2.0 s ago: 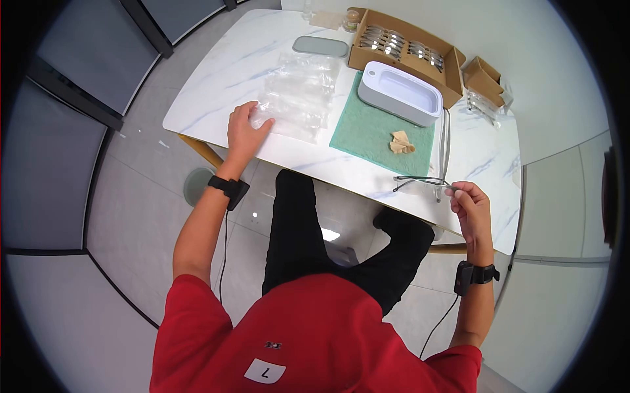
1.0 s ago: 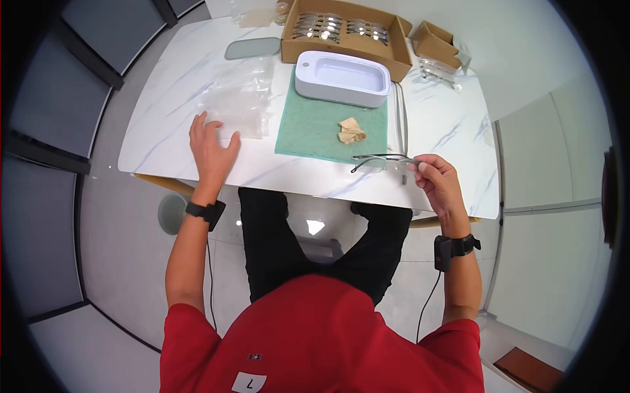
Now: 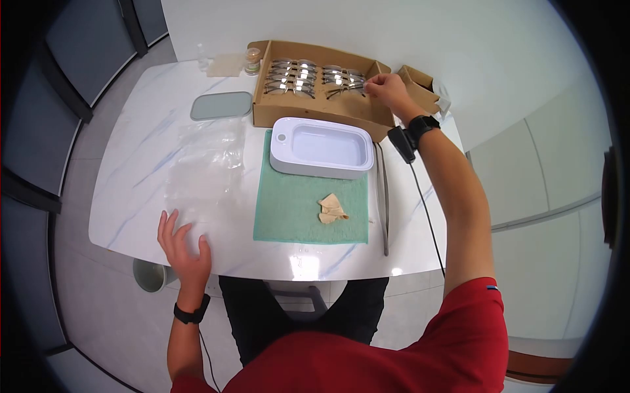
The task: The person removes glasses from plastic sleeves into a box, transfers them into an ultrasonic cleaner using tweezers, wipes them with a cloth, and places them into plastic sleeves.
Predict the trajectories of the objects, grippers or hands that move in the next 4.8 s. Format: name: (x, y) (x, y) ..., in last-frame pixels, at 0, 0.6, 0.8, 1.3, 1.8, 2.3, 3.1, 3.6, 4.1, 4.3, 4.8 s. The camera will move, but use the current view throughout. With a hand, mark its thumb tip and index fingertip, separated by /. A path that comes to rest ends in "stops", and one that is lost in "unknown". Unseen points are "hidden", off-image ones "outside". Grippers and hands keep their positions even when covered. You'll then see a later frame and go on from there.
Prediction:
thin-framed glasses: (418, 129) (418, 129) (418, 129) (418, 129) (414, 130) (450, 152) (392, 263) (386, 264) (376, 269) (374, 269) (370, 268)
clear plastic sleeve: (420, 130) (420, 130) (420, 130) (420, 130) (415, 131) (447, 151) (391, 258) (383, 261) (372, 265) (363, 268) (339, 274)
right hand: (365, 87)/(367, 88) (369, 94)/(367, 92) (371, 90)/(370, 91) (438, 102)/(441, 103) (435, 137)/(436, 138) (468, 146)/(467, 147) (438, 272)/(434, 268) (421, 275)/(416, 272) (404, 274)/(399, 264) (408, 268)/(404, 258) (410, 260)/(404, 252)

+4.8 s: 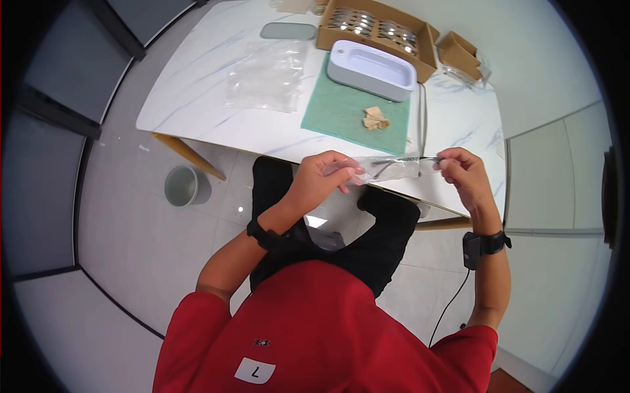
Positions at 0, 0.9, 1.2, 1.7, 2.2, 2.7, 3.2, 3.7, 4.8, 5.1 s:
thin-framed glasses: (406, 165) (412, 151) (410, 145) (430, 88) (402, 39) (398, 45) stops
thin-framed glasses: (459, 76) (459, 76) (459, 76) (459, 76) (459, 76) (459, 76) (459, 76) (459, 76) (468, 82) (490, 109)
clear plastic sleeve: (375, 169) (259, 110) (261, 114) (254, 116) stops
clear plastic sleeve: (461, 77) (461, 77) (461, 77) (461, 77) (461, 77) (461, 77) (461, 77) (461, 77) (470, 83) (489, 108)
left hand: (352, 171)/(356, 166) (237, 107)/(235, 105) (242, 105)/(234, 97) (242, 115)/(226, 91) (244, 114)/(232, 93) unknown
right hand: (443, 163)/(438, 157) (448, 152)/(444, 147) (445, 146)/(440, 141) (464, 96)/(460, 93) (421, 37)/(423, 40) (421, 55)/(421, 53) (418, 49)/(419, 49) (439, 31)/(440, 31) (487, 92)/(489, 94) (514, 102)/(516, 101)

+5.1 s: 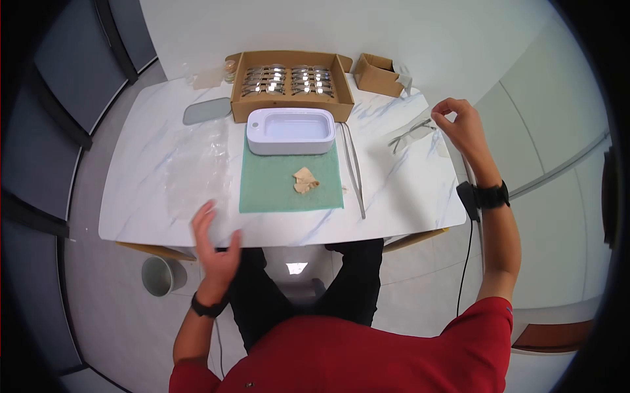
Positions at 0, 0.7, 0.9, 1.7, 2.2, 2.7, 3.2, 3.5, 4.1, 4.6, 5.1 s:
thin-framed glasses: (411, 135) (346, 217) (346, 221) (343, 236) (347, 219) (341, 171) (327, 84) (311, 92) (315, 100) (311, 101) (313, 95)
clear plastic sleeve: (411, 134) (348, 217) (346, 222) (342, 237) (323, 234) (204, 225) (202, 226) (202, 224) (200, 228) (198, 231) (203, 227)
left hand: (235, 231)/(215, 209) (330, 248)/(332, 230) (329, 249)/(331, 232) (332, 254)/(336, 240) (288, 255)/(293, 250) (179, 233)/(181, 232) (182, 222)/(173, 221) (181, 221)/(174, 222) (178, 220)/(173, 218) (178, 220)/(172, 218) (178, 216)/(167, 210)
right hand: (436, 114)/(438, 111) (378, 210)/(377, 210) (372, 215)/(367, 217) (366, 233)/(366, 225) (383, 205)/(381, 201) (377, 164)/(375, 161) (348, 76)/(350, 78) (326, 83)/(328, 85) (328, 95)/(329, 92) (322, 99)/(319, 97) (321, 89)/(319, 85)

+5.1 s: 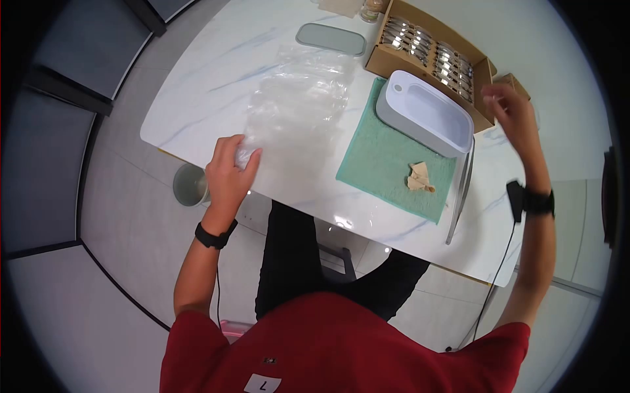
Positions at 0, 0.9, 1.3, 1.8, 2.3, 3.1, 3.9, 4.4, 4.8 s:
thin-framed glasses: (450, 85) (450, 85) (450, 85) (450, 85) (450, 85) (450, 85) (460, 86) (444, 102) (433, 115)
clear plastic sleeve: (279, 171) (280, 156) stops
small beige wiping cloth: (419, 178) (419, 178) (419, 178) (425, 203) stops
long metal tweezers: (462, 191) (462, 191) (462, 191) (462, 191) (468, 182) (512, 147) (510, 132) (505, 165) (531, 171)
left hand: (255, 150)/(244, 138) (256, 150)/(245, 146) (258, 173)/(239, 152) (305, 245)/(308, 237) (314, 219)/(312, 198) (313, 206)/(308, 189) stops
right hand: (489, 100)/(487, 92) (333, 208)/(329, 200) (434, 210)/(447, 195) (428, 216)/(432, 206) (456, 214)/(466, 212) (516, 169)/(522, 164) (525, 160)/(524, 153) (524, 203)/(528, 191) (537, 205)/(545, 190)

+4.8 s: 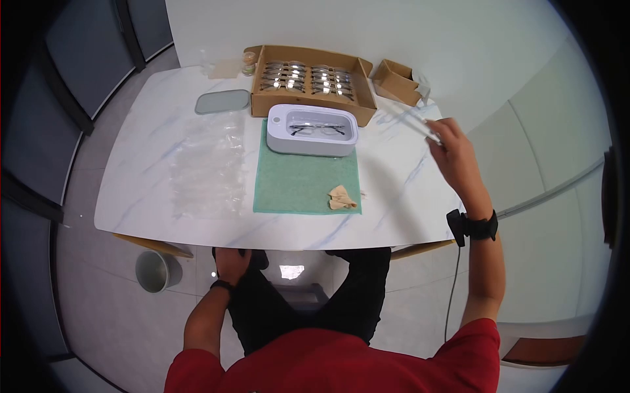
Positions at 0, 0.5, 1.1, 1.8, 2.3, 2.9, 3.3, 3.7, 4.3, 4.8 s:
long metal tweezers: (408, 120) (381, 144) (381, 154) (381, 154) (381, 154) (381, 154) (378, 146) (395, 144) (381, 145) (372, 138)
left hand: (250, 247)/(242, 236) (250, 249)/(240, 239) (282, 150)/(284, 122) (280, 145)/(276, 121) (291, 158)/(288, 128) (302, 225)/(294, 194) (302, 225)/(291, 192) (300, 225)/(290, 196) (301, 225)/(289, 200) (300, 226)/(289, 203)
right hand: (429, 141)/(430, 125) (387, 166)/(392, 161) (407, 171)/(406, 169) (405, 174)/(403, 171) (406, 172)/(404, 171) (343, 210)/(343, 195) (378, 169)/(389, 158) (407, 170)/(405, 166) (408, 170)/(406, 157) (397, 158)/(396, 148)

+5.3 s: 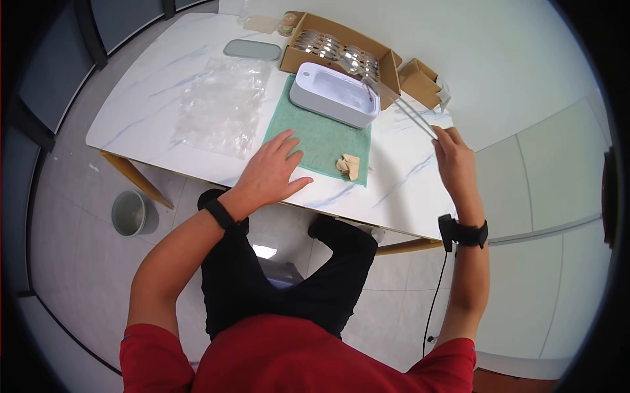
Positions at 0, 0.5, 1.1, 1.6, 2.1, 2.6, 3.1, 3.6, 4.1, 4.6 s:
thin-framed glasses: (359, 71) (359, 71) (359, 71) (359, 71) (362, 70) (356, 76) (342, 96) stops
thin-framed glasses: (355, 75) (328, 133) stops
long metal tweezers: (411, 113) (382, 156) (433, 109) (406, 92) (408, 90) (421, 115) (421, 117) (406, 126) (394, 129) (395, 135)
left hand: (305, 179)/(299, 155) (305, 181)/(299, 158) (307, 181)/(303, 156) (308, 180)/(304, 156) (309, 180)/(303, 156) (308, 179)/(301, 158) (306, 179)/(300, 158) (305, 179)/(302, 157) (306, 179)/(303, 157) (298, 94)/(311, 73)
right hand: (436, 142)/(435, 128) (419, 181)/(417, 168) (459, 143)/(461, 130) (421, 104)/(418, 102) (426, 104)/(424, 101) (450, 141)/(449, 129) (440, 136)/(440, 123) (409, 144)/(412, 144) (397, 145)/(399, 149) (419, 151)/(412, 152)

